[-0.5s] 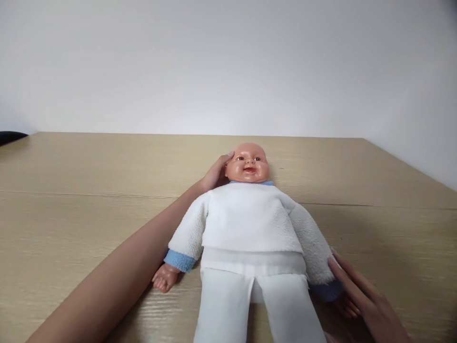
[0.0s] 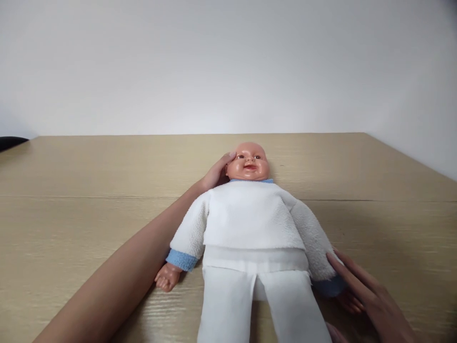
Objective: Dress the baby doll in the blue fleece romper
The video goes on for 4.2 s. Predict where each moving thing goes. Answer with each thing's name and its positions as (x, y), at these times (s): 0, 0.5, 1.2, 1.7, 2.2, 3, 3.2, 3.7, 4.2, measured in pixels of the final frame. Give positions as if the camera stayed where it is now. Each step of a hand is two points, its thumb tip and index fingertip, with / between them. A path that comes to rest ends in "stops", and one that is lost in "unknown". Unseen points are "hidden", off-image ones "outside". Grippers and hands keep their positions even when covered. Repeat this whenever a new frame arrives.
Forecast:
left hand: (237, 152)/(252, 157) (237, 152)/(253, 156) (224, 158)/(232, 157) (166, 209)/(176, 206) unknown

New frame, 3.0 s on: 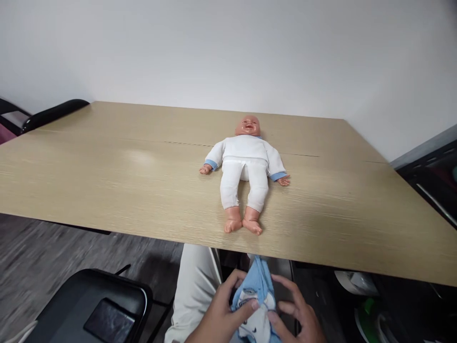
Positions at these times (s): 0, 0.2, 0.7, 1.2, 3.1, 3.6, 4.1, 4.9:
blue fleece romper: (256, 303) (261, 310) (270, 324) (280, 335) (254, 177) (256, 168) (259, 168) (252, 211)
left hand: (259, 305)/(255, 291) (263, 330)/(259, 312) (253, 328)/(265, 314) outside (241, 146)/(241, 151) (233, 158)/(239, 158) (238, 149)/(234, 158) (248, 207)/(240, 208)
right hand: (271, 306)/(270, 279) (277, 311)/(273, 264) outside/(294, 342) unknown

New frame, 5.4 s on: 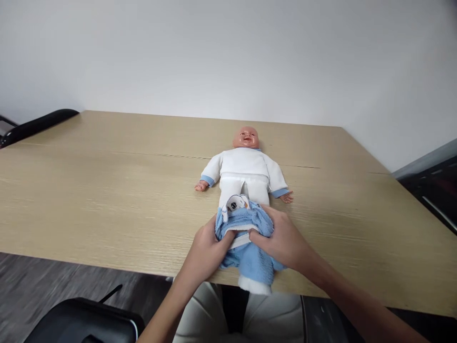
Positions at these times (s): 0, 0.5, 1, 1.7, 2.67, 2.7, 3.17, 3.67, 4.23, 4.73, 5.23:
blue fleece romper: (248, 238) (245, 219) (254, 227) (236, 241) (238, 216) (239, 216) (254, 221) (260, 215) (269, 214) (258, 221) (276, 221)
left hand: (234, 226)/(236, 226) (234, 206)/(235, 204) (231, 219)/(231, 212) (222, 238)/(222, 240) (217, 205)/(220, 200) (218, 207)/(221, 199) (251, 221)/(251, 198) (257, 210)/(265, 199) (268, 206)/(271, 208) (252, 225)/(256, 223) (262, 221)/(270, 219)
right hand: (253, 230)/(250, 223) (248, 212)/(248, 207) (252, 214)/(259, 218) (241, 233)/(245, 230) (243, 216)/(242, 201) (246, 214)/(244, 201) (268, 205)/(268, 202) (275, 199)/(269, 200) (285, 205)/(280, 208) (275, 230)/(271, 221) (285, 201)/(272, 206)

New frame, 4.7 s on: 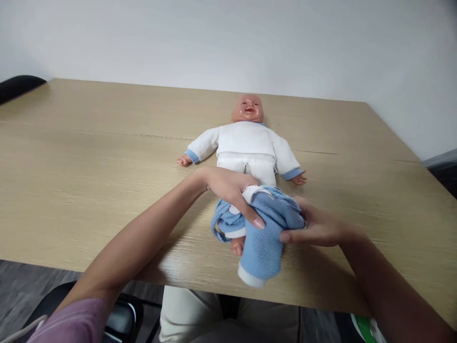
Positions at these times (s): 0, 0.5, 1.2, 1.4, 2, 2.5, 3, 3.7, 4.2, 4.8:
blue fleece romper: (261, 225) (286, 229) (272, 220) (273, 220) (264, 207) (270, 224) (267, 240) (258, 235) (257, 231) (263, 221)
left hand: (254, 237)/(258, 230) (269, 235)/(278, 226) (256, 235)/(265, 226) (254, 238)/(264, 230) (245, 215)/(250, 210) (271, 219)/(273, 215) (256, 238)/(266, 211) (253, 233)/(264, 207) (251, 234)/(266, 205) (262, 239)/(266, 206)
right hand: (282, 236)/(276, 222) (298, 201)/(279, 205) (302, 234)/(286, 234) (317, 260)/(277, 233) (281, 219)/(272, 205) (279, 224)/(279, 209) (282, 258)/(285, 254) (274, 240)/(267, 228) (265, 239)/(266, 229) (278, 231)/(289, 211)

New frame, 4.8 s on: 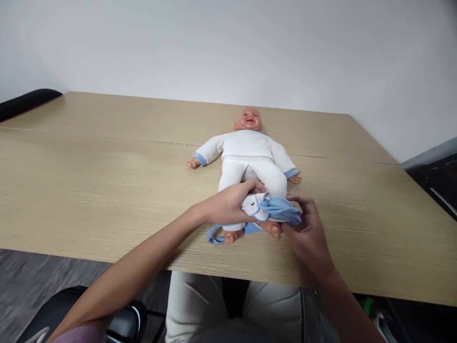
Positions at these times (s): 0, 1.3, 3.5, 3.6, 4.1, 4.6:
blue fleece romper: (266, 211) (251, 195) (246, 193) stops
left hand: (265, 222)/(267, 197) (233, 185)/(232, 184) (227, 165)/(226, 168) (226, 161)/(227, 165) (231, 158)/(229, 163) (223, 157)/(228, 162)
right hand: (279, 220)/(287, 202) (273, 175)/(266, 177) (271, 165)/(269, 167) stops

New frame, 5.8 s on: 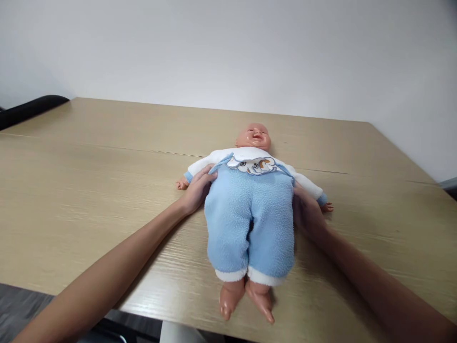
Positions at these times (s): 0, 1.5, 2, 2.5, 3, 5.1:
blue fleece romper: (251, 214) (247, 216) (243, 216) (242, 216) (239, 220) (241, 217)
left hand: (218, 173)/(223, 172) (215, 163)/(218, 168) (211, 165)/(213, 164) (209, 164)/(212, 164) (202, 171)/(206, 165) unknown
right hand: (286, 185)/(283, 188) (281, 162)/(279, 168) (211, 159)/(208, 149) (206, 162)/(200, 159) (227, 153)/(213, 146) (250, 151)/(253, 160)

